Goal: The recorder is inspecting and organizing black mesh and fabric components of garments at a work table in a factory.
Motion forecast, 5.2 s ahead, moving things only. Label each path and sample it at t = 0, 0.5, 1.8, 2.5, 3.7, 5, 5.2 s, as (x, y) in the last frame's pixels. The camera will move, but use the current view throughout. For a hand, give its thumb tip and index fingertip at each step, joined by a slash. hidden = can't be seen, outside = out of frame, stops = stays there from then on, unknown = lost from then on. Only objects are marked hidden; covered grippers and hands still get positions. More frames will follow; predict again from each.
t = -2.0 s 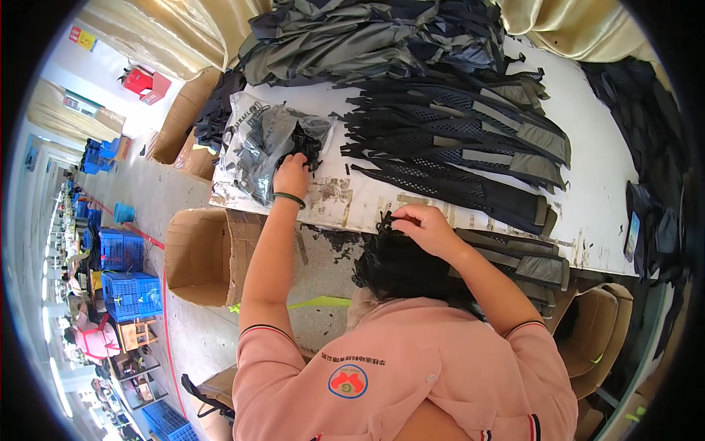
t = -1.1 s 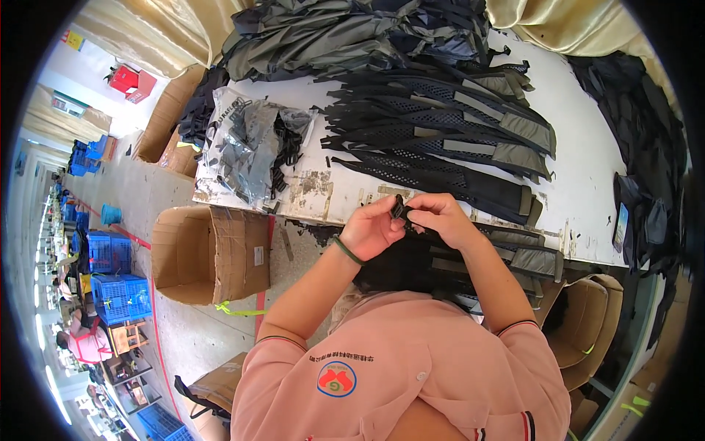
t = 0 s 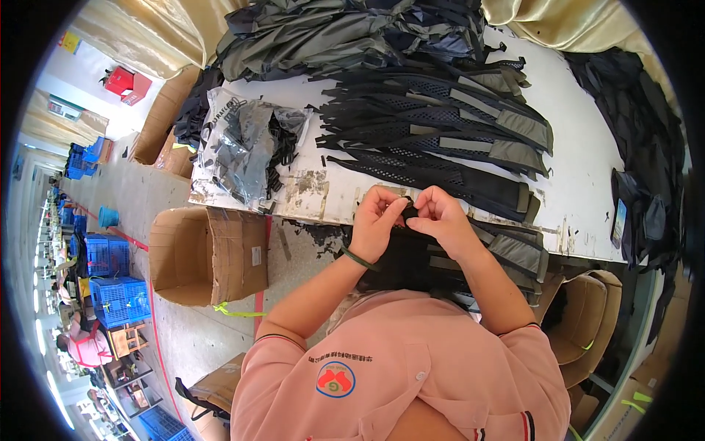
black mesh shoulder strap: (480, 232) (483, 233) (450, 228) hidden hidden hidden hidden
black mesh shoulder strap: (438, 178) (438, 178) (445, 192) (462, 232) (481, 236) stops
left hand: (403, 202)/(398, 203) (416, 231)/(413, 215) (388, 178)/(398, 172) (352, 184)/(347, 185) (380, 200)/(386, 201) (387, 207)/(391, 210) (389, 203)/(392, 208)
right hand: (411, 223)/(420, 209) (420, 212)/(426, 204) (480, 198)/(478, 193) (385, 212)/(380, 199) (402, 218)/(397, 215) (405, 223)/(402, 219) (405, 224)/(404, 218)

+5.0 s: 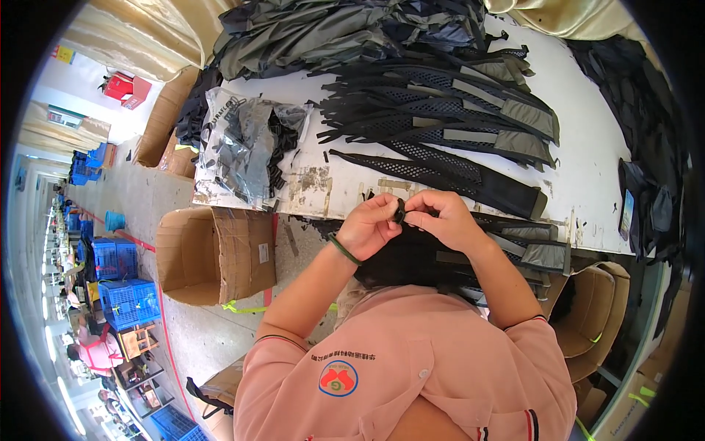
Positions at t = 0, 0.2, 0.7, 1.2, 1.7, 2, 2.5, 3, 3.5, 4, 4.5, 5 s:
black mesh shoulder strap: (487, 228) (487, 229) (486, 229) (489, 229) (493, 229) (460, 219) hidden hidden hidden hidden hidden hidden
black mesh shoulder strap: (446, 178) (446, 178) (446, 178) (446, 178) (446, 178) (451, 176) (444, 222) (453, 221) (480, 227) (454, 221) (460, 223) (484, 227)
black plastic buckle: (399, 212) (400, 210) (403, 199) (418, 202) (418, 222) hidden hidden hidden hidden hidden hidden hidden
black plastic buckle: hidden hidden hidden hidden hidden hidden hidden hidden hidden hidden (294, 155) (380, 211)
left hand: (392, 202)/(396, 205) (393, 198)/(396, 203) (404, 197)/(402, 199) (410, 214)/(405, 203) (415, 238)/(414, 223) (367, 236)/(358, 219) (390, 177)/(408, 161) (376, 212)/(383, 196) (374, 203)/(370, 202) (297, 147)/(285, 137) (302, 159)/(296, 156) (372, 212)/(377, 198)
right hand: (410, 219)/(407, 214) (410, 219)/(409, 213) (414, 216)/(417, 209) (414, 218)/(428, 209) (422, 204)/(421, 205) (460, 182)/(467, 171) (498, 202)/(495, 193) (499, 224)/(499, 220) (420, 225)/(417, 194) (381, 216)/(376, 211) (380, 209)/(377, 204) (399, 211)/(394, 213)

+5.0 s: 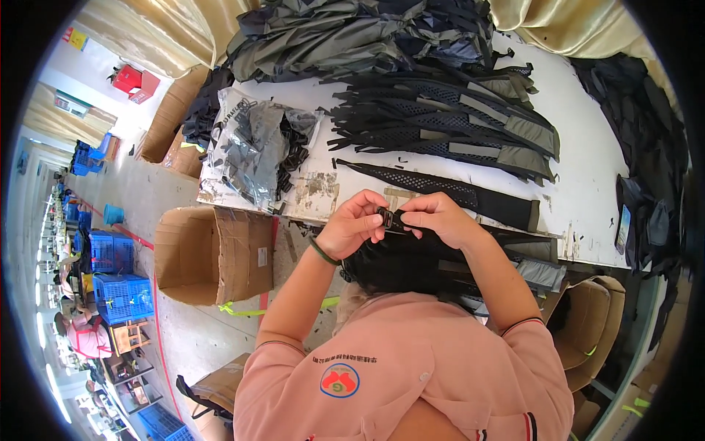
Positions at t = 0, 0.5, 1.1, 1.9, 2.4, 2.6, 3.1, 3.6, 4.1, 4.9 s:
black mesh shoulder strap: (487, 236) (487, 238) (487, 238) (490, 238) (491, 238) (492, 237) (456, 229) (456, 229) hidden hidden
black mesh shoulder strap: (448, 190) (448, 190) (448, 190) (448, 190) (448, 190) (448, 190) (445, 190) (460, 213) (466, 227) (473, 219)
black plastic buckle: (387, 218) (392, 222) (396, 218) (417, 215) (419, 221) (415, 230) hidden hidden hidden hidden
left hand: (379, 218)/(384, 206) (389, 220)/(398, 210) (393, 215)/(398, 205) (412, 219)/(407, 210) (420, 238)/(412, 219) (420, 240)/(416, 232) (376, 225)/(369, 203) (388, 209)/(390, 212) (350, 193)/(351, 187) (353, 169)/(354, 156)
right hand: (405, 219)/(399, 221) (404, 231)/(399, 226) (408, 229)/(404, 220) (416, 229)/(428, 215) (426, 216)/(429, 209) (424, 216)/(423, 217) (463, 207)/(455, 188) (517, 224)/(511, 212) (395, 220)/(387, 210) (399, 194)/(394, 195)

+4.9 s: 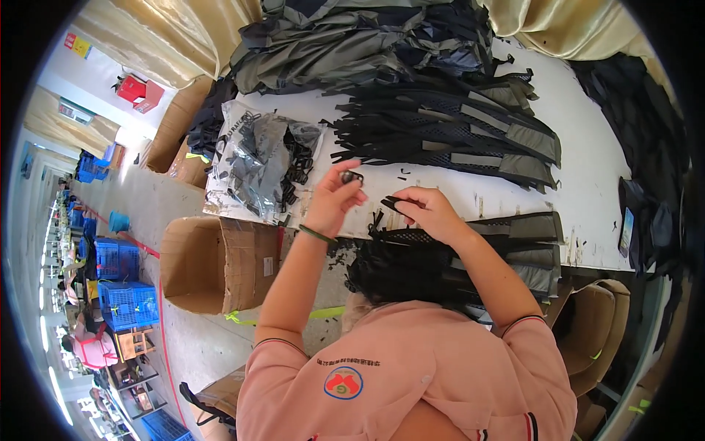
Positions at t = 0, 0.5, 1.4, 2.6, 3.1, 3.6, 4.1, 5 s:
black mesh shoulder strap: (474, 229) (480, 228) (486, 230) (486, 229) (485, 225) (487, 221) (490, 215) (487, 201)
black plastic buckle: (351, 178) (384, 197) (405, 211) (417, 208) (418, 213) (419, 216) (419, 208) (432, 218)
left hand: (356, 182)/(356, 169) (386, 196)/(386, 188) (399, 217)/(399, 205) (407, 219)/(413, 211) (407, 222)/(409, 214) (407, 221)/(409, 216) (406, 203)/(412, 204) (433, 234)/(429, 216)
right hand: (401, 206)/(396, 206) (412, 210)/(404, 208) (413, 218)/(413, 224) (426, 214)/(420, 216) (422, 222)/(418, 222) (423, 223)/(420, 203) (429, 227)/(422, 222) (433, 224)/(448, 212)

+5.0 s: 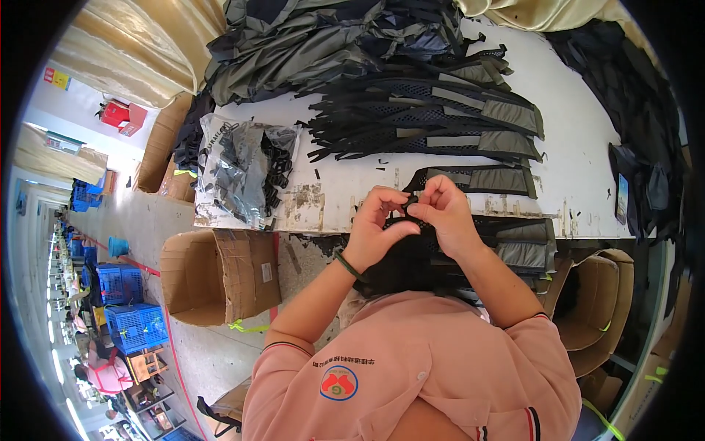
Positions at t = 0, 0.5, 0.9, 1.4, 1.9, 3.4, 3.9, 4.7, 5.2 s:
black mesh shoulder strap: (463, 180) (467, 183) (473, 192) (452, 241) hidden hidden hidden hidden hidden
black mesh shoulder strap: hidden hidden hidden hidden hidden hidden (445, 72) (422, 82) (449, 68)
bundle of buckled mesh straps: (443, 260) (443, 260) (443, 260) (443, 267) (435, 280) hidden hidden hidden hidden
stack of black and olive mesh straps: (425, 118) (425, 118) (425, 118) (425, 118) (425, 118) (438, 110) (428, 159) (433, 173) (433, 157)
left hand: (412, 220)/(406, 202) (412, 231)/(413, 220) (413, 241)/(413, 229) (379, 300)/(385, 302) (403, 280)/(422, 288) (435, 107)/(429, 94) (440, 138)/(425, 111) (451, 226)/(459, 180) (461, 209)/(465, 163)
right hand: (411, 209)/(426, 196) (417, 211)/(418, 211) (421, 213)/(421, 217) (449, 279)/(460, 234) (429, 296)/(427, 246) (597, 281)/(599, 278) (451, 112)/(454, 91) (452, 92)/(444, 80) (456, 67)/(457, 65)

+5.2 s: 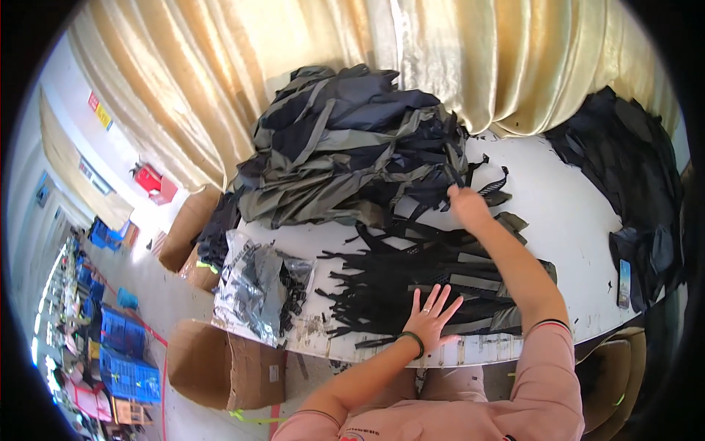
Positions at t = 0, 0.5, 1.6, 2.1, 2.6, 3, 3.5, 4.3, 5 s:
black mesh shoulder strap: (449, 203) (464, 329) (469, 339) (458, 347) (464, 355) (475, 359) (469, 363) (452, 361) (448, 365)
black plastic buckle: hidden hidden hidden (297, 308) (365, 338) (382, 345) (387, 340) (382, 356) (389, 360)
left hand: (457, 338)/(462, 298) (414, 331)/(410, 288) (377, 361)/(379, 359) (305, 312)/(296, 303) (360, 336)/(360, 326) (380, 349)/(378, 340) (381, 350)/(380, 344) (378, 352)/(376, 354) (383, 370)/(378, 365)
right hand: (457, 201)/(457, 198) (483, 308)/(481, 303) (413, 359)/(408, 340) (377, 352)/(374, 345) (377, 346)/(374, 347) (388, 350)/(387, 357) (393, 347)/(391, 347) (387, 373)/(387, 367) (388, 374)/(398, 362)

